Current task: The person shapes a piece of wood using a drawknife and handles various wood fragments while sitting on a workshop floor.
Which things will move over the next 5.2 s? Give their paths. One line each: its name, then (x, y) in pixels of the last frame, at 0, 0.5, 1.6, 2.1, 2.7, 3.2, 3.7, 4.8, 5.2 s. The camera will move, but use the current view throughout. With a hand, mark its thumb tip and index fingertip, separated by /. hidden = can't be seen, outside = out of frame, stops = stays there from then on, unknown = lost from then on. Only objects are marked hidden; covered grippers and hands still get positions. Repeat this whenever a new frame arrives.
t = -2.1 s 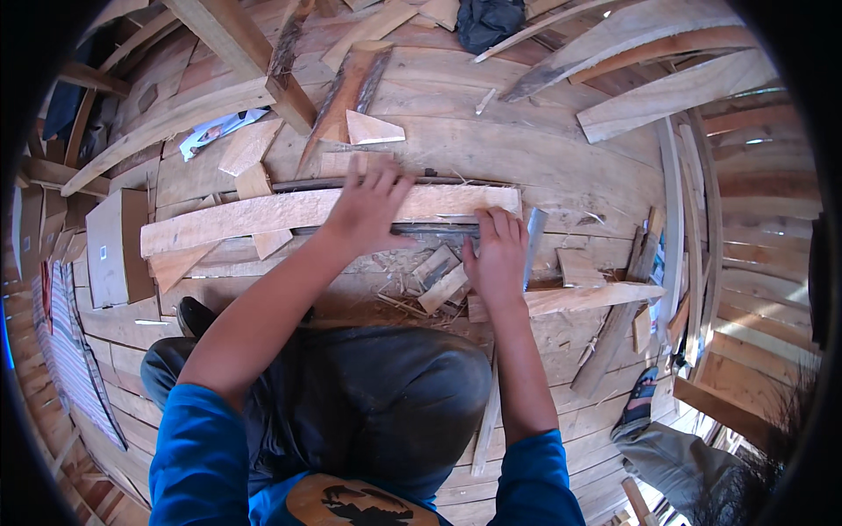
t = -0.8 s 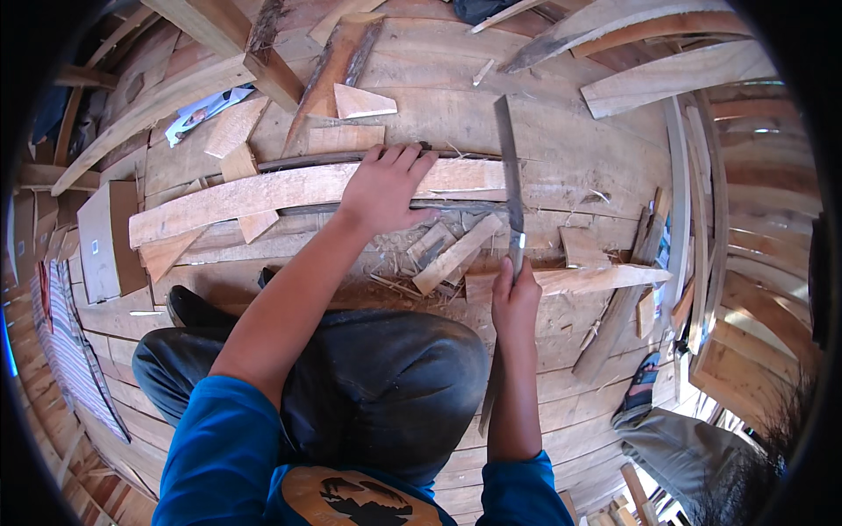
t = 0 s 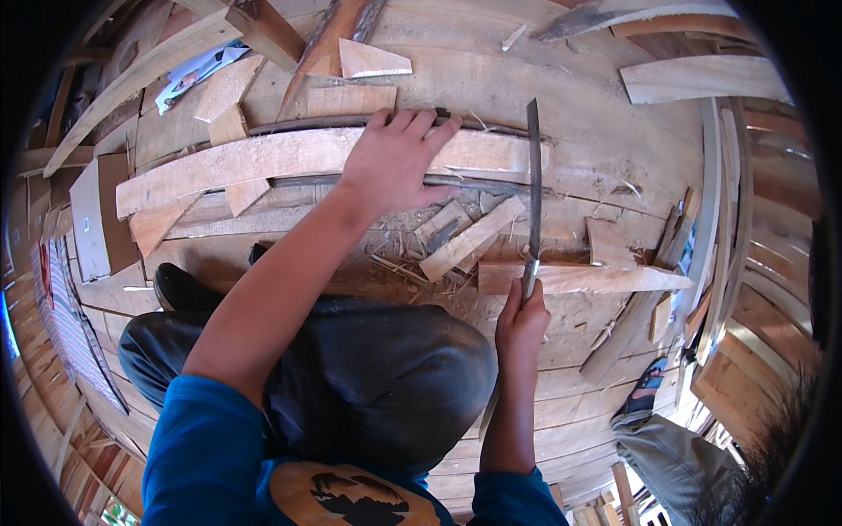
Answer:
long pale wooden plank: (324, 151) (335, 147) (337, 146) (341, 144) (348, 146) stops
long-handled hand saw: (531, 266) (529, 245) (537, 219) (537, 206) (532, 253) (534, 218) (539, 219) (531, 263) (534, 255)
left hand: (451, 184)/(450, 115) (446, 179)/(449, 113) (455, 189)/(444, 108) (438, 132)/(426, 111) (434, 131)/(419, 113) (435, 133)/(417, 115) (435, 128)/(415, 114) stops
right hand: (514, 273)/(516, 275) (513, 255)/(515, 257) (519, 233)/(520, 242) (522, 225)/(523, 236) (515, 260)/(515, 267) (515, 235)/(514, 242) (519, 236)/(519, 242) (513, 268)/(512, 270) (515, 264)/(515, 269)

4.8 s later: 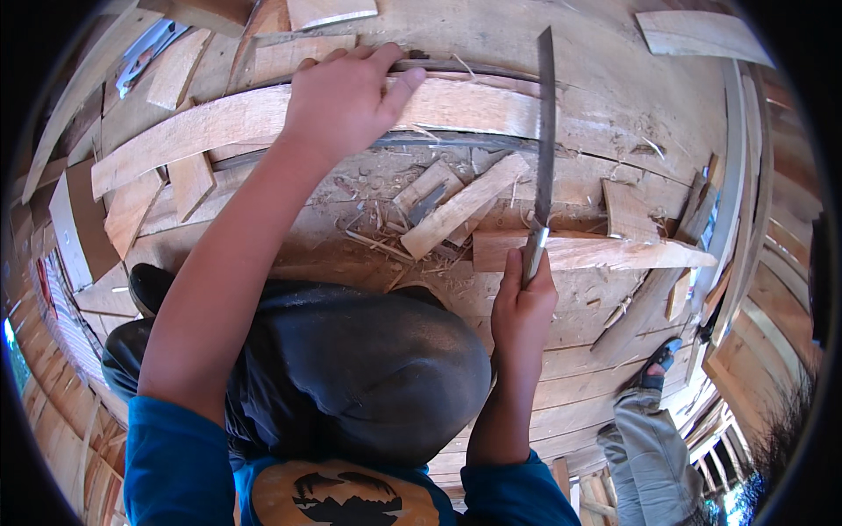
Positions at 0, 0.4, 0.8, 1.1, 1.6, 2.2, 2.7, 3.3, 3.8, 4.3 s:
long pale wooden plank: (313, 109) (310, 109) (311, 107) (313, 108) (302, 110) (305, 105) (305, 106) (301, 100) (305, 95) (287, 105)
long-handled hand saw: (538, 237) (542, 226) (538, 230) (542, 170) (543, 220) (549, 228) (552, 182) (547, 240) (549, 254) (548, 195)
left hand: (418, 75)/(393, 61) (414, 70)/(389, 62) (417, 70)/(389, 62) (416, 72)/(387, 62) (418, 68)/(387, 59) (423, 64)/(389, 59) (416, 57)/(384, 59) (417, 56)/(385, 56) (417, 54)/(385, 56) (414, 137)/(422, 54)
right hand: (516, 241)/(515, 242) (519, 237)/(518, 242) (515, 238)/(516, 237) (517, 205)/(516, 210) (517, 241)/(517, 242) (519, 242)/(519, 244) (522, 208)/(518, 223) (518, 256)/(519, 259) (518, 260)/(520, 261) (520, 216)/(521, 219)

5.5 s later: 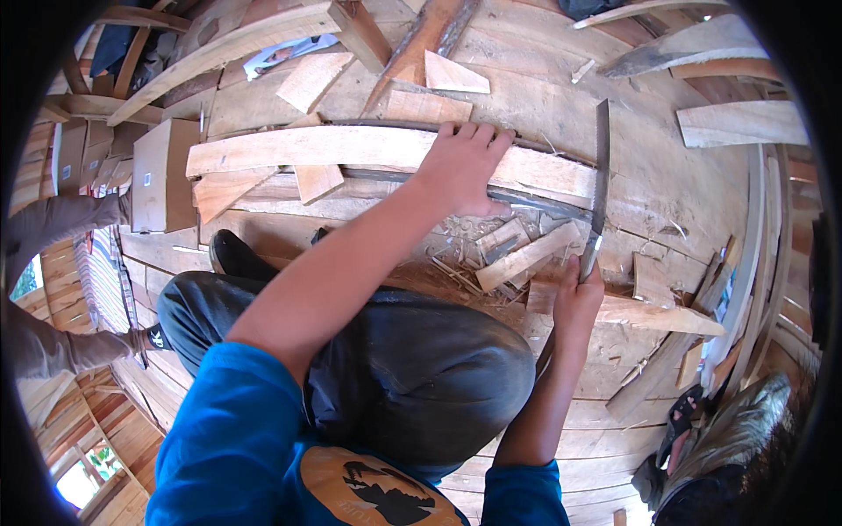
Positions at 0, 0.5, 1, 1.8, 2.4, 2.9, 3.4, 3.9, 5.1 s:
long pale wooden plank: (395, 147) (407, 155) (418, 156) (422, 157) (421, 155) (426, 155) (420, 156) (422, 155) (432, 152)
long-handled hand saw: (593, 241) (591, 249) (586, 259) (588, 254) (577, 319) (578, 305) (593, 249) (606, 251) (592, 289)
left hand: (501, 205)/(507, 132) (473, 201)/(506, 136) (475, 198)/(500, 133) (475, 197)/(499, 134) (472, 192)/(503, 130) (474, 195)/(505, 133) (491, 193)/(498, 130) (500, 189)/(491, 129) (504, 190)/(486, 133)
right hand: (574, 254)/(571, 258) (571, 261)/(570, 265) (568, 277)/(565, 283) (566, 273)/(565, 276) (559, 318)/(555, 326) (557, 306)/(555, 310) (572, 261)/(569, 269) (586, 263)/(584, 272) (574, 291)/(570, 296)

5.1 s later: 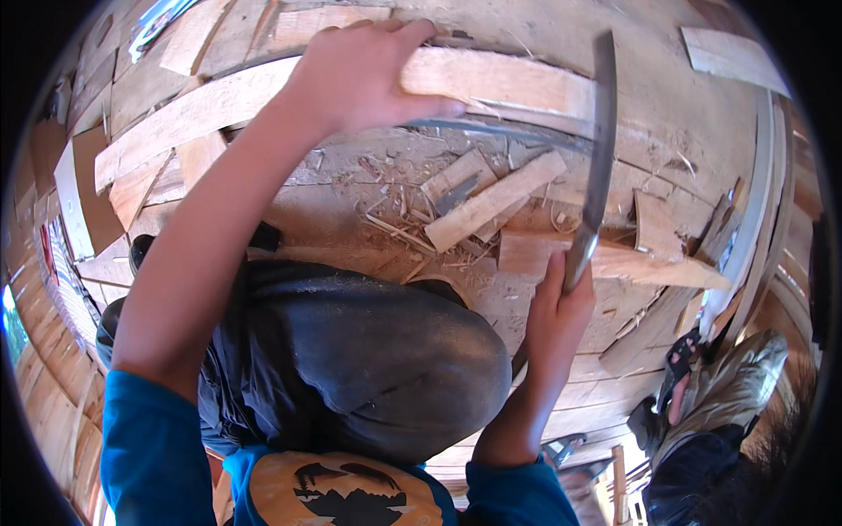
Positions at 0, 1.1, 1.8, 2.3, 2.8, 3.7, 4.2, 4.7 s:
long pale wooden plank: (342, 76) (343, 75) (336, 75) (315, 79) (325, 76) stops
long-handled hand saw: (585, 239) (582, 261) (592, 176) (586, 202) (581, 256) (576, 261) (583, 241) (597, 184)
right hand: (561, 242)/(556, 246) (558, 255)/(549, 260) (565, 205)/(560, 209) (564, 228)/(557, 236) (561, 253)/(557, 258) (554, 270)/(551, 271) (562, 246)/(556, 250) (570, 204)/(563, 214)

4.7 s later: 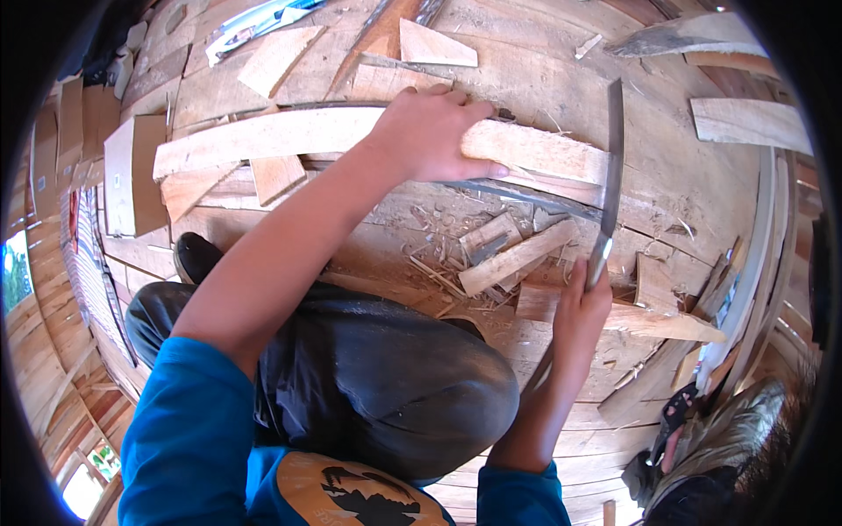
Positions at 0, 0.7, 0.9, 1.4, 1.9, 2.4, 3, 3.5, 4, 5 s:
long pale wooden plank: (388, 130) (386, 124) (391, 128) (389, 125) (386, 121) (391, 126) (396, 127) (405, 126) (404, 123) (398, 121)
long-handled hand saw: (603, 246) (587, 317) (605, 241) (602, 257) (597, 271) (597, 294) (595, 305) (609, 262) (611, 247) (594, 326)
left hand: (498, 170)/(480, 107) (489, 169)/(472, 109) (492, 170)/(473, 107) (493, 167)/(474, 109) (489, 172)/(477, 108) (502, 171)/(474, 108) (491, 160)/(471, 104) (498, 151)/(473, 102) stops
right hand: (578, 262)/(572, 270) (567, 323)/(567, 318) (577, 264)/(575, 268) (578, 274)/(571, 286) (576, 283)/(569, 289) (573, 301)/(564, 315) (571, 311)/(563, 317) (583, 275)/(573, 292) (581, 274)/(572, 286) (570, 329)/(562, 336)

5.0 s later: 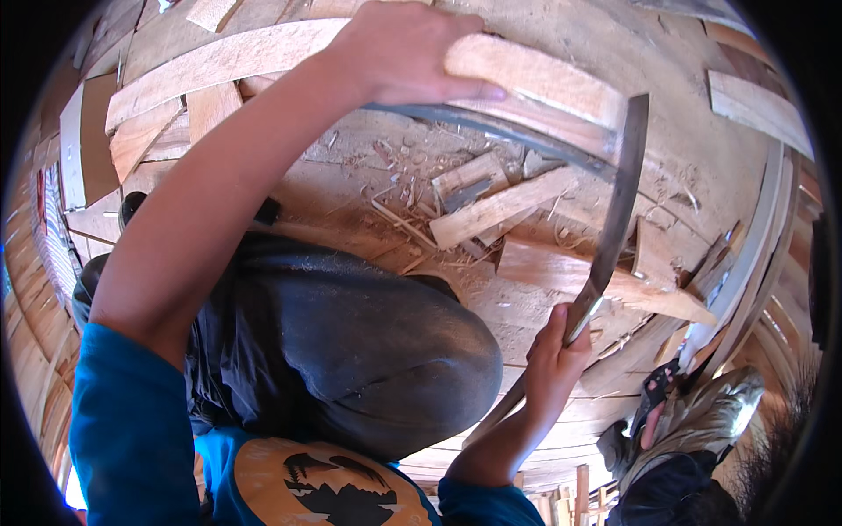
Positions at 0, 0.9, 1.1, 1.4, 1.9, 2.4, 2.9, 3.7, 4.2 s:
long pale wooden plank: (366, 42) (367, 39) (366, 46) (345, 25) (92, 109) hidden (196, 63) hidden hidden
long-handled hand saw: (589, 297) (593, 271) (583, 287) (607, 356) (519, 394) (533, 398) (545, 381) hidden hidden
left hand: (486, 86)/(458, 30) (486, 88)/(462, 26) (483, 93)/(450, 29) (470, 64)/outside unknown
right hand: (561, 297)/(551, 304) (561, 280)/(547, 290) (557, 293)/(543, 303) (577, 354)/(564, 357) (488, 390)/(481, 393) (484, 392)/(482, 395) (497, 379)/(493, 389) (306, 112)/(354, 99) (270, 84)/(322, 62)

